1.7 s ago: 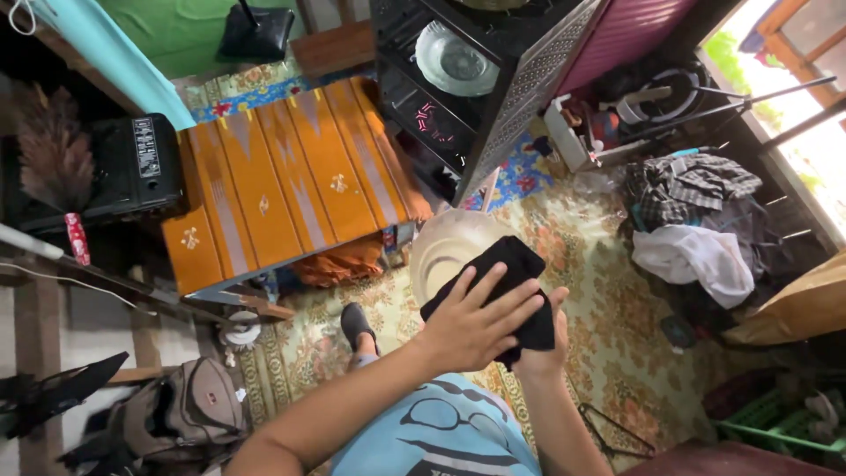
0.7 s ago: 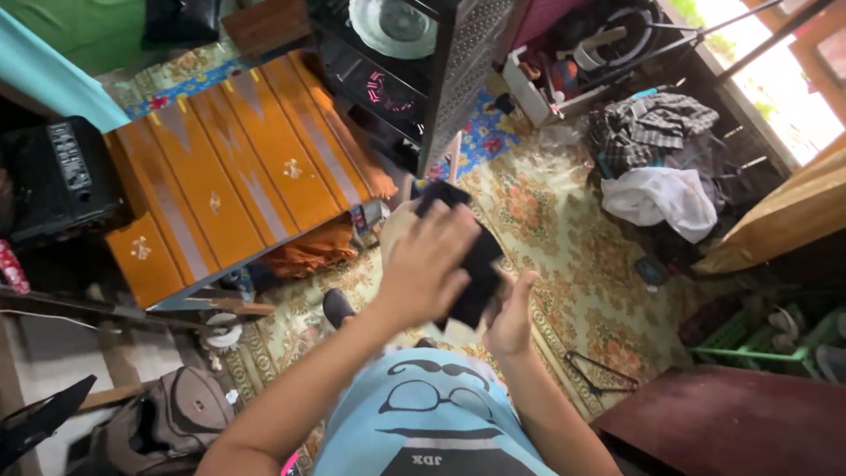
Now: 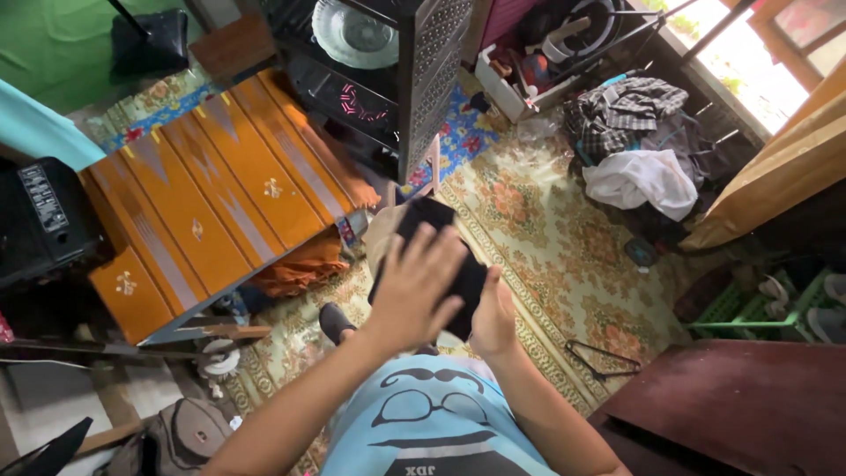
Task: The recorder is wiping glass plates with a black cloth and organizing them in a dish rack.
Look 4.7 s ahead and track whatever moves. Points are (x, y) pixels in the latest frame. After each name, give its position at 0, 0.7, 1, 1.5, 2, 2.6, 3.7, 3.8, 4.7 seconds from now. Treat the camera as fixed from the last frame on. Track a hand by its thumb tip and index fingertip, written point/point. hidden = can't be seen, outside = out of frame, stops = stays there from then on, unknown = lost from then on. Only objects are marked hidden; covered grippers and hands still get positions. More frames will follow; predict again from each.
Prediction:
black cloth: (436, 262) (444, 275) (424, 271) (438, 280) (455, 251) (464, 246) (430, 241) (424, 215) (424, 245)
clear scalloped glass plate: (420, 264) (422, 264) (416, 275) (423, 270) (418, 255) (438, 228) (434, 223) (428, 228) (389, 215)
left hand: (451, 293)/(444, 233) (469, 305)/(484, 262) (442, 282)/(438, 230) (373, 254)/(367, 233) (357, 253)/(388, 235) (396, 253)/(428, 225) (412, 248)/(432, 249) (420, 250)/(430, 271) (341, 258)/(373, 217)
right hand: (500, 267)/(455, 253) (502, 258)/(464, 253) (482, 267)/(448, 265) (488, 260)/(468, 250) (458, 261)/(499, 212) (462, 278)/(471, 230) (415, 290)/(423, 246) (422, 263)/(418, 220) (411, 288)/(432, 232)

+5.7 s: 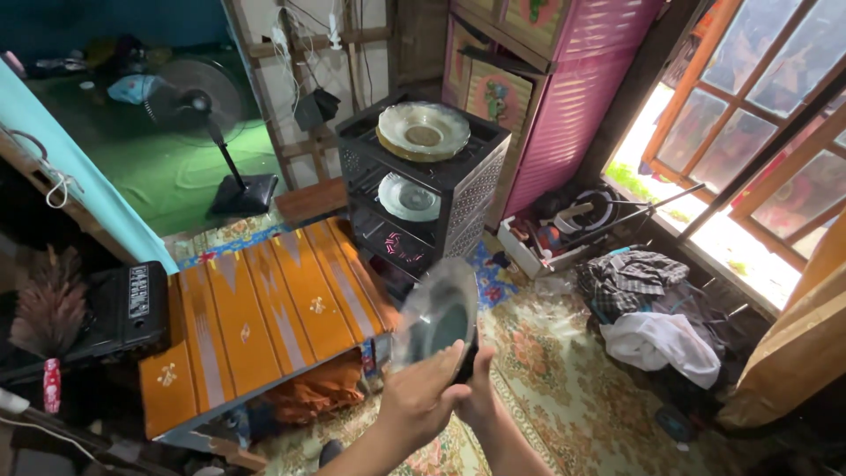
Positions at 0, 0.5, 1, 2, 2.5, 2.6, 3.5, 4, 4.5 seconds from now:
black cloth: (456, 344) (470, 363) (443, 335) (418, 333) (419, 340) (406, 341) (428, 332) (432, 323) (398, 350)
clear scalloped glass plate: (436, 328) (422, 330) (439, 314) (406, 324) (410, 328) (423, 336) (405, 325) (440, 338) (403, 322)
left hand: (467, 383)/(458, 344) (373, 344)/(332, 299) (386, 351)/(399, 314) (373, 343)/(387, 321) (381, 344)/(383, 313) (384, 347)/(393, 324) (377, 347)/(382, 313) (410, 362)/(407, 324) (363, 340)/(374, 314)
right hand: (495, 351)/(444, 336) (477, 351)/(473, 332) (404, 403)/(414, 343) (400, 376)/(406, 328) (404, 382)/(407, 336) (397, 396)/(395, 345) (415, 383)/(417, 331) (411, 372)/(421, 322) (388, 417)/(379, 362)

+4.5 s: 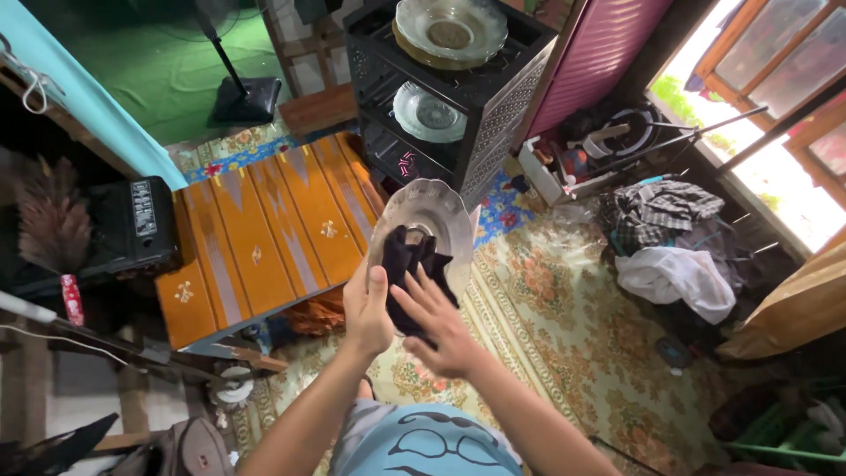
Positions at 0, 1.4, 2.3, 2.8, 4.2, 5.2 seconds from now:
black cloth: (415, 275) (407, 297) (383, 280) (386, 282) (464, 264) (487, 248)
clear scalloped glass plate: (423, 249) (324, 291) (225, 192) hidden (211, 165) (211, 165)
left hand: (380, 266)/(391, 238) (322, 342)/(328, 339) (210, 222)/(211, 219) (216, 225)/(212, 224) (419, 238)/(420, 237) (466, 54)/(460, 57)
right hand: (404, 339)/(395, 287) (410, 290)/(410, 279) (385, 276)/(391, 271) (391, 280)/(392, 275) (492, 284)/(476, 245) (523, 256)/(505, 233)

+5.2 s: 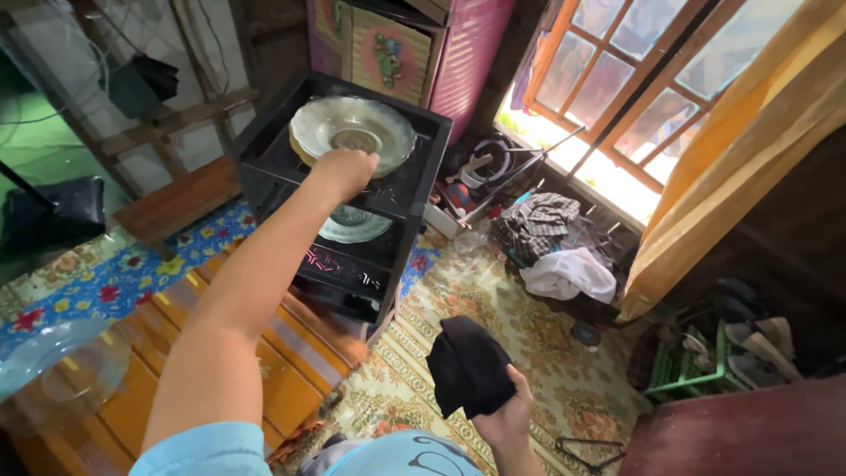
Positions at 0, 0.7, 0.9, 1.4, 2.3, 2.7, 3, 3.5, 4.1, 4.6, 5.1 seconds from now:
black cloth: (469, 368) (469, 339) (465, 398) (503, 375) (254, 469) (216, 475) (274, 377) (290, 369) (263, 388) (259, 443) (233, 466)
clear scalloped glass plate: (353, 134) (447, 343) (439, 401) (417, 434) (312, 439) (248, 466) outside (248, 473) outside outside outside
left hand: (372, 168)/(365, 170) (392, 375)/(416, 362) (383, 453)/(357, 383) (367, 473)/(366, 405) outside/(271, 447) outside/(208, 457) outside/(164, 471) outside/(201, 445) outside/(164, 461) outside outside
right hand: (511, 367)/(479, 344) (514, 329)/(493, 322) (497, 386)/(468, 371) (500, 427)/(519, 369) outside outside/(216, 470) (266, 432)/(267, 380) (279, 417)/(275, 363) (261, 437)/(249, 384) (227, 472)/(235, 407) outside

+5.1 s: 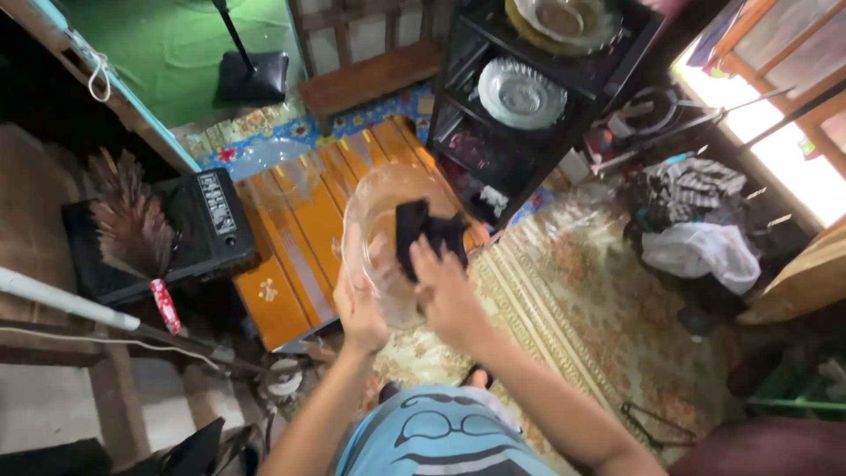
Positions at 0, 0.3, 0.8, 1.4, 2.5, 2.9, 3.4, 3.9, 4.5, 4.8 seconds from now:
black cloth: (428, 238) (454, 211) (455, 201) (454, 192) (456, 198) (443, 214) (460, 198) (460, 213) (425, 243) (477, 209)
clear scalloped glass plate: (399, 245) (463, 264) (477, 267) (468, 267) (450, 275) (427, 244) (455, 277) (443, 261) (436, 240) (462, 262)
left hand: (359, 277)/(353, 228) (420, 265)/(420, 232) (433, 264)/(436, 235) (423, 260)/(424, 227) (424, 271)/(420, 235) (398, 259)/(391, 223) (426, 272)/(423, 240) (416, 266)/(409, 233) (410, 254)/(404, 219) (438, 270)/(430, 234)
right hand: (424, 290)/(417, 246) (430, 259)/(439, 206) (439, 260)/(445, 214) (440, 240)/(445, 192) (446, 233)/(459, 188) (439, 260)/(436, 214) (437, 233)/(455, 188) (441, 248)/(452, 210) (422, 295)/(423, 248) (449, 242)/(470, 200)

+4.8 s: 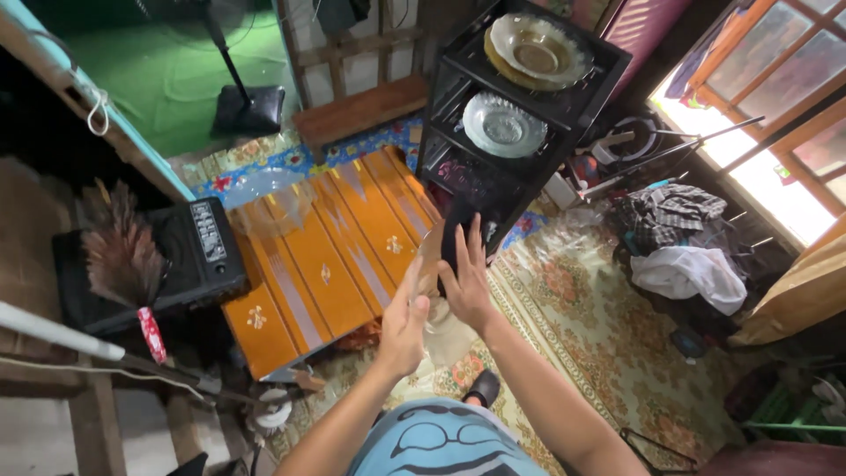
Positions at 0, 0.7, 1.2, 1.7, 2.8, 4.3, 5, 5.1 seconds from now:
black cloth: (461, 235) (425, 251) (403, 285) (493, 269) (469, 308) (417, 233) (479, 224) (496, 214)
clear scalloped glass plate: (447, 288) (432, 280) (403, 276) (470, 254) (455, 313) (413, 266) (464, 187) (469, 192)
left hand: (423, 297)/(416, 261) (391, 290)/(389, 254) (350, 274)/(361, 247) (489, 368)/(501, 363) (516, 355)/(516, 327) (391, 263)/(411, 263) (455, 218)/(463, 209) (464, 222)/(474, 207)
right hand: (435, 268)/(454, 227) (413, 299)/(424, 252) (429, 363)/(406, 290) (495, 297)/(502, 296) (482, 330)/(489, 316) (424, 259)/(420, 222) (481, 217)/(468, 185) (508, 204)/(490, 174)

